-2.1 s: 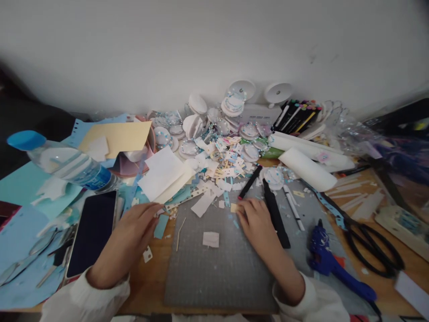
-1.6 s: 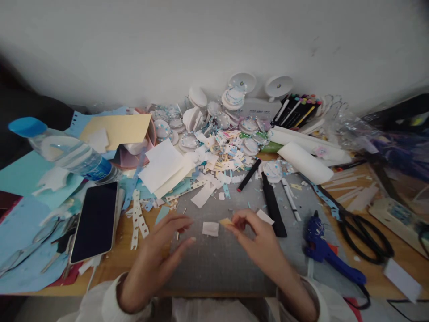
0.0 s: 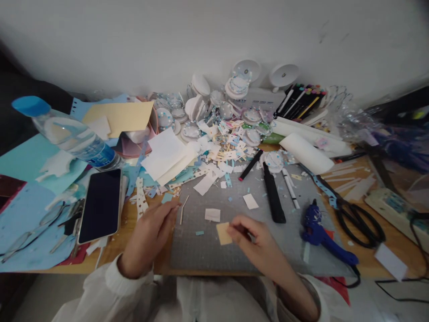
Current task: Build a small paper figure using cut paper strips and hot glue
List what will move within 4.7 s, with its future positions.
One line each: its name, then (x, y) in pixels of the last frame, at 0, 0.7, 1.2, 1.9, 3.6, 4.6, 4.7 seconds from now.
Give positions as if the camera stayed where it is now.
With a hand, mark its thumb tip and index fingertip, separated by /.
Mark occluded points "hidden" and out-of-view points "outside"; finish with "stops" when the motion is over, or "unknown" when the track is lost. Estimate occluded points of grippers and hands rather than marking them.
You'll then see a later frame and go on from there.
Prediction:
black utility knife: (273, 194) (273, 194) (273, 194) (259, 265) (272, 274) (242, 259) (242, 261)
small yellow paper piece: (225, 233) (216, 241) (218, 241) (221, 255) (217, 240) stops
left hand: (178, 212)/(184, 208) (210, 262)/(219, 245) (207, 264)/(217, 244) (229, 271)/(234, 249) (212, 272)/(220, 245) (211, 262)/(220, 244) (208, 260)/(219, 242)
right hand: (227, 227)/(230, 239) (325, 245)/(323, 233) (279, 202)/(282, 195) (274, 272)/(256, 248) (254, 267)/(252, 243) (226, 250)/(226, 251) (224, 248)/(228, 255)

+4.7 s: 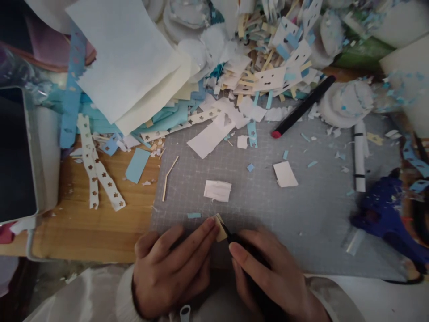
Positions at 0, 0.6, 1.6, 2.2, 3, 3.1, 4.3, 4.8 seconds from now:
black utility knife: (257, 273) (261, 283) (309, 321) (278, 304) (308, 308) (272, 307) (242, 285) (273, 304)
thin yellow paper strip: hidden hidden hidden (242, 230) (253, 219) stops
left hand: (200, 251)/(218, 231) (199, 249)/(217, 231) (207, 258)/(221, 234) (206, 257)/(218, 237) (208, 256)/(218, 233) (208, 254)/(219, 232) (211, 248)/(221, 229) (206, 252)/(220, 228)
right hand: (227, 245)/(230, 249) (234, 252)/(233, 255) (279, 309)/(300, 261) (239, 278)/(268, 232) (271, 277)/(281, 243) (248, 272)/(250, 250) (231, 254)/(223, 253) unknown

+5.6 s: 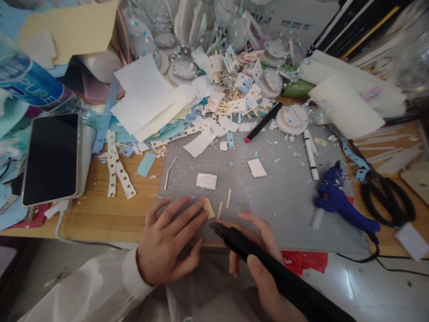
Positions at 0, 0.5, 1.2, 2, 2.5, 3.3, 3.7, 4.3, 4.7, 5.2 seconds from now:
black utility knife: (275, 270) (276, 256) (234, 237) (233, 254) (233, 265) (315, 250) (278, 257) (282, 252) (275, 223) (319, 254)
small yellow paper piece: (209, 209) (207, 208) (208, 209) (207, 208) (207, 208) (207, 211) (206, 205) (215, 223) (205, 214) (209, 206)
left hand: (201, 237)/(211, 214) (200, 236)/(207, 212) (199, 229)/(208, 211) (198, 229)/(207, 209) (199, 230)/(208, 208) (209, 217)/(211, 206) (192, 206)/(202, 206) (202, 221)/(207, 223) (190, 219)/(203, 219) (214, 228)/(218, 220)
right hand: (248, 251)/(243, 217) (258, 243)/(252, 213) (220, 223)/(214, 219) unknown

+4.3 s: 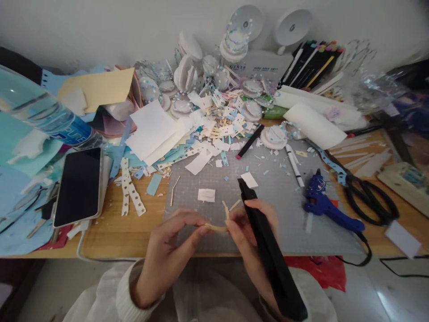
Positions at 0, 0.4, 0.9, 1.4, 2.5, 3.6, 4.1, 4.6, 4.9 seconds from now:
black utility knife: (268, 246) (267, 227) (303, 249) (278, 258) (234, 259) (240, 274) (250, 274) (260, 274) (290, 232)
small yellow paper piece: (215, 228) (208, 222) (211, 218) (214, 224) (215, 225) (214, 224) (214, 224) (212, 226) (213, 230)
left hand: (205, 228)/(209, 228) (195, 227)/(205, 225) (217, 237)/(220, 230) (209, 242)/(215, 225) (206, 241)/(213, 227) (204, 241)/(214, 223) (206, 243)/(215, 224) (205, 244)/(216, 226) (214, 231)/(215, 227)
right hand: (232, 221)/(248, 205) (243, 207)/(250, 195) (283, 233)/(280, 210) (254, 239)/(253, 224) (224, 242)/(211, 227) (228, 245)/(225, 254) unknown

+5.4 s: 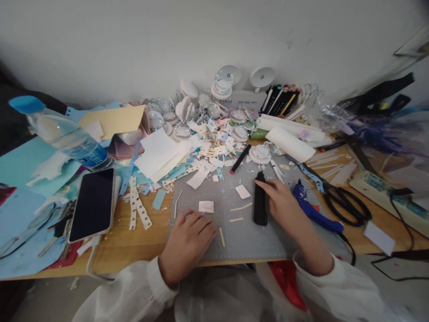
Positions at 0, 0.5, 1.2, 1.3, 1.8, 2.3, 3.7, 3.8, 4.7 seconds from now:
blue hot glue gun: (309, 207) (309, 207) (309, 207) (309, 207) (309, 207) (309, 207) (317, 211) (315, 213) (285, 244)
layered white paper rectangle: (206, 207) (206, 207) (213, 214) stops
thin yellow paper strip: (222, 236) (222, 236) (221, 233) (222, 237) (236, 255) (218, 239) (206, 227) (207, 227) (222, 238)
left hand: (215, 230)/(217, 230) (189, 198)/(192, 193) (215, 213)/(212, 213) (216, 213)/(213, 213) (213, 219)/(207, 230) (218, 243)/(222, 248) (207, 232)/(206, 237) (207, 232)/(206, 236) (214, 245)/(220, 244)
right hand: (272, 195)/(256, 182) (292, 266)/(276, 253) (227, 258)/(222, 241) (228, 258)/(223, 243) (246, 258)/(244, 262) (225, 246)/(230, 250) (313, 217)/(316, 203) unknown

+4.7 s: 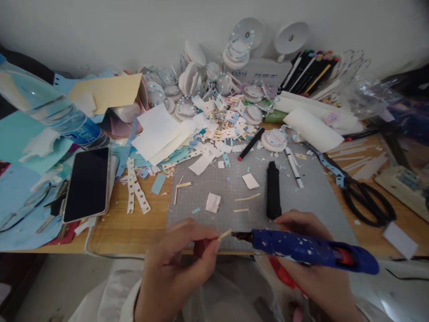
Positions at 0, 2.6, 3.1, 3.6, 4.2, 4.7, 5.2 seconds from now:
blue hot glue gun: (302, 248) hidden hidden (339, 217) stops
thin yellow paper strip: (241, 210) (241, 210) (241, 210) (241, 210) (241, 210) (246, 212) (250, 214)
thin yellow paper strip: (225, 234) (212, 206) (212, 205) (209, 212) (204, 197) stops
left hand: (216, 240)/(223, 242) (208, 221)/(214, 213) (209, 218)/(216, 211) (215, 210)/(215, 200) (240, 217)/(242, 215) (243, 212)/(242, 216) (242, 221)/(244, 223)

